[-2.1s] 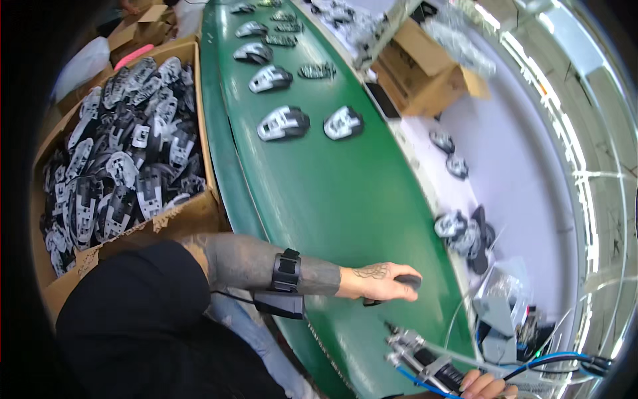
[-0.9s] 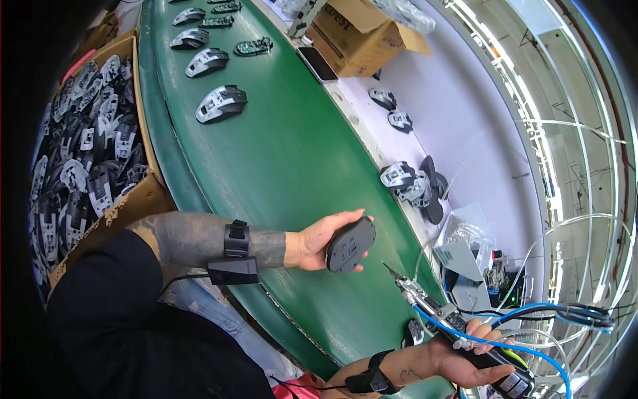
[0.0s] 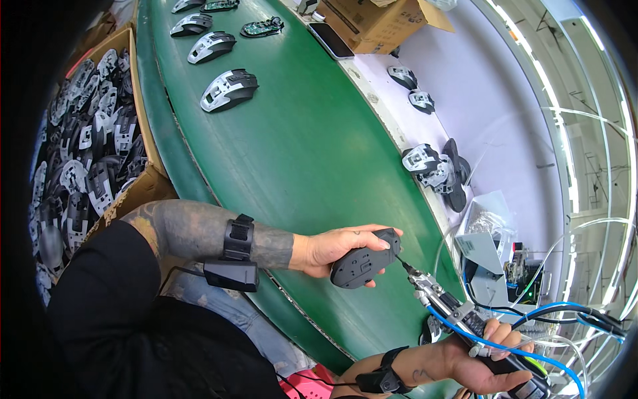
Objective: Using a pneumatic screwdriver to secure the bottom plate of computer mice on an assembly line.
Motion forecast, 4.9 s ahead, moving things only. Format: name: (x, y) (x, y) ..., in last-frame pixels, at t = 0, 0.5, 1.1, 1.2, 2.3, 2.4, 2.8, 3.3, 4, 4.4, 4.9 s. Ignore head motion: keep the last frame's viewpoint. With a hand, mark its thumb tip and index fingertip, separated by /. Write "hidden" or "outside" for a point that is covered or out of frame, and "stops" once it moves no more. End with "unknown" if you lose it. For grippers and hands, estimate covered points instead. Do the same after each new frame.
pneumatic screwdriver: (471, 324) (469, 328) (466, 322) (463, 321) (435, 326) (433, 330) (422, 321) hidden hidden (443, 316) (450, 308)
black and silver mouse: (365, 259) (365, 255) (363, 254) (359, 238) (357, 210) (360, 216) (365, 234) hidden hidden hidden hidden
black and silver mouse top shell: (229, 90) (229, 90) (229, 90) (229, 90) (229, 90) (229, 90) (229, 90) (229, 90) (253, 70) (274, 34) (280, 39)
mouse bottom plate with circuit board: (261, 28) (261, 28) (261, 28) (261, 28) (261, 28) (261, 28) (261, 28) (261, 28) (261, 28) (283, 60) (325, 127)
left hand: (384, 247)/(399, 238) (382, 229)/(392, 230) (388, 229)/(392, 231) (386, 211)/(386, 213) (377, 192)/(379, 183) (379, 199)/(383, 189) (382, 219)/(391, 208) (353, 201)/(357, 183) (280, 87)/(279, 60) (287, 48)/(289, 26) (295, 56)/(288, 35)
right hand: (527, 374)/(530, 339) (520, 395)/(530, 359) (524, 384)/(521, 352) (520, 391)/(523, 360) outside/(527, 363) outside/(521, 373) outside/(520, 357) (525, 356)/(498, 332) (533, 345)/(521, 323) (527, 341)/(525, 319) (530, 330)/(527, 313)

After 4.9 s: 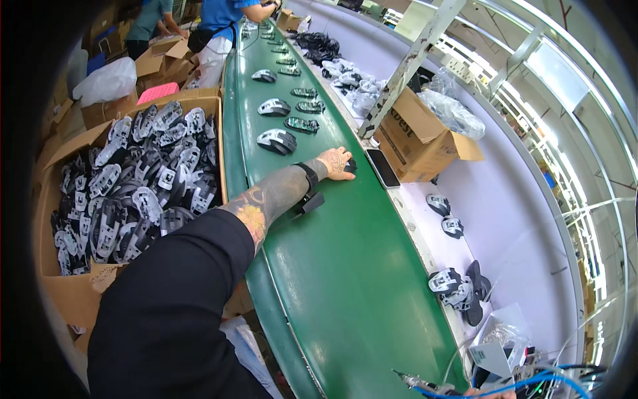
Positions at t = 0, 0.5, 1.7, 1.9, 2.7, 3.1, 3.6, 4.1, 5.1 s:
pneumatic screwdriver: (444, 391) outside (448, 391) (449, 391) (450, 386) (443, 393) (418, 380) (410, 387) hidden
black and silver mouse top shell: (343, 167) (396, 326) (380, 352) (382, 349) (385, 338) (384, 319) (387, 319) (382, 318) hidden
mouse bottom plate with circuit board: (370, 256) (398, 326) (381, 353) (382, 350) (385, 340) (385, 320) (389, 320) (384, 319) hidden
left hand: (352, 178)/(347, 157) (419, 305)/(424, 313) (395, 355)/(414, 349) (397, 355)/(414, 345) (394, 342)/(417, 332) (398, 319)/(408, 305) (400, 317)/(418, 303) (400, 315)/(407, 304) (385, 316)/(393, 305)
right hand: outside/(510, 393) outside outside outside outside outside outside outside outside

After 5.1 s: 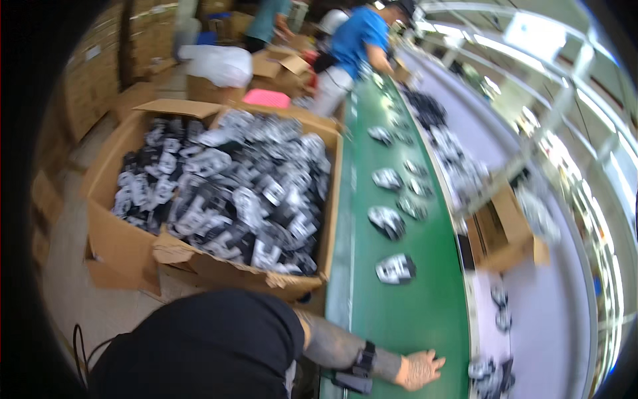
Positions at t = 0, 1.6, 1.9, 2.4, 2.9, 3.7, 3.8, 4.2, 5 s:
left hand: (423, 378)/(433, 370) (204, 347)/(206, 326) (229, 346)/(219, 334) (283, 345)/(283, 327) (328, 355)/(299, 318) (338, 325)/(312, 307) (371, 317)/(341, 300) (416, 287)/(397, 273) (265, 357)/(257, 317)
right hand: outside (292, 328)/(290, 320) (307, 335)/(314, 330) (233, 338)/(221, 329) (328, 324)/(315, 325) (264, 337)/(269, 329) (229, 340)/(226, 330) (255, 325)/(242, 322) (199, 372)/(200, 362)

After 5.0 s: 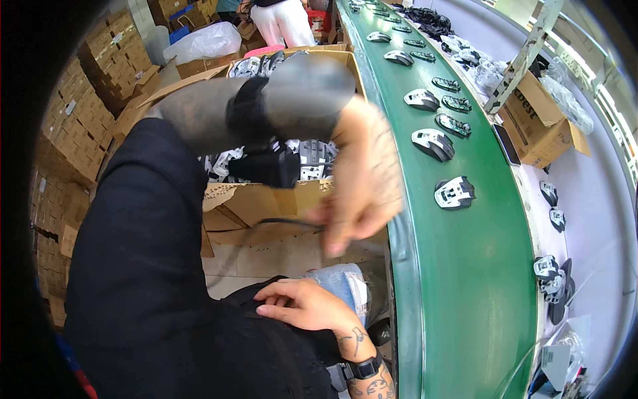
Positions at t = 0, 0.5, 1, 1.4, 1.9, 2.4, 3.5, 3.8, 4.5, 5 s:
black and silver mouse top shell: (455, 194) (455, 194) (455, 194) (455, 194) (455, 194) (455, 194) (455, 194) (455, 194) (455, 194) (471, 225)
left hand: (335, 258)/(320, 216) (261, 291)/(259, 274) unknown
right hand: (264, 310)/(264, 300) (323, 284)/(336, 266) (368, 201)/(367, 203) (332, 301)/(344, 293) (394, 392)/(408, 366) (389, 392)/(405, 368) (395, 359)/(402, 347) (449, 285)/(455, 282) (462, 257)/(439, 259) (404, 369)/(414, 355)

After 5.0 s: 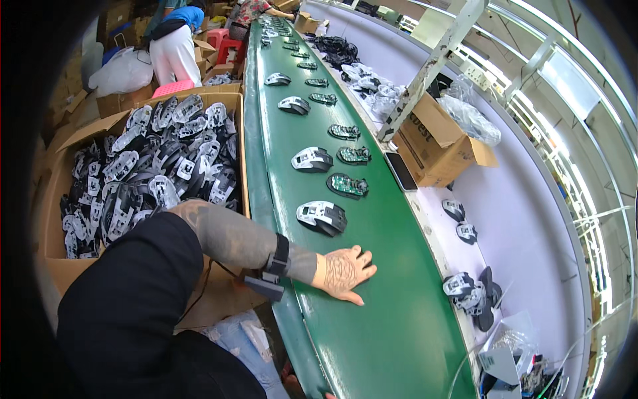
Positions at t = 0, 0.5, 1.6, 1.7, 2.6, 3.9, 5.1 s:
black and silver mouse top shell: (347, 271) (351, 188) (358, 199) (355, 198) (361, 214) stops
black and silver mouse top shell: (321, 217) (321, 217) (321, 217) (321, 217) (321, 217) (337, 244) (354, 145)
black and silver mouse top shell: (312, 159) (312, 159) (312, 159) (312, 159) (361, 163) (361, 179) (361, 179)
left hand: (359, 296)/(370, 268) (353, 200)/(365, 187) (365, 214)/(374, 203) (370, 208)/(376, 195) (363, 177)/(373, 160) (335, 273)/(354, 246) (363, 158)/(359, 145)
right hand: outside/(329, 394) outside outside outside outside outside outside

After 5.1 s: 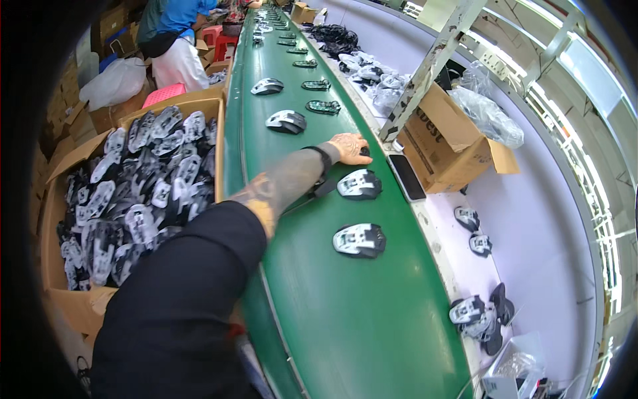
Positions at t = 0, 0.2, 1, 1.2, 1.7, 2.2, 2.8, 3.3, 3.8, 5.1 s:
black and silver mouse top shell: (359, 240) (359, 240) (359, 240) (359, 240) (359, 240) (359, 240) (359, 240) (382, 268) (401, 379) (395, 392)
black and silver mouse top shell: (357, 152) (357, 176) stops
mouse bottom plate with circuit board: hidden hidden hidden hidden hidden hidden hidden hidden (403, 369) (394, 389)
left hand: (371, 162)/(367, 147) (422, 152)/(410, 141) (481, 357)/(481, 342) (453, 369)/(465, 363) (456, 357)/(459, 349) (474, 284)/(473, 284) (491, 157)/(485, 158) (392, 283)/(400, 263) (392, 385)/(427, 362) (411, 387)/(427, 378)
right hand: outside outside (330, 391)/(357, 385) (344, 392)/(355, 386) (344, 381)/(355, 372) (239, 372)/(246, 373) outside/(279, 392) outside unknown

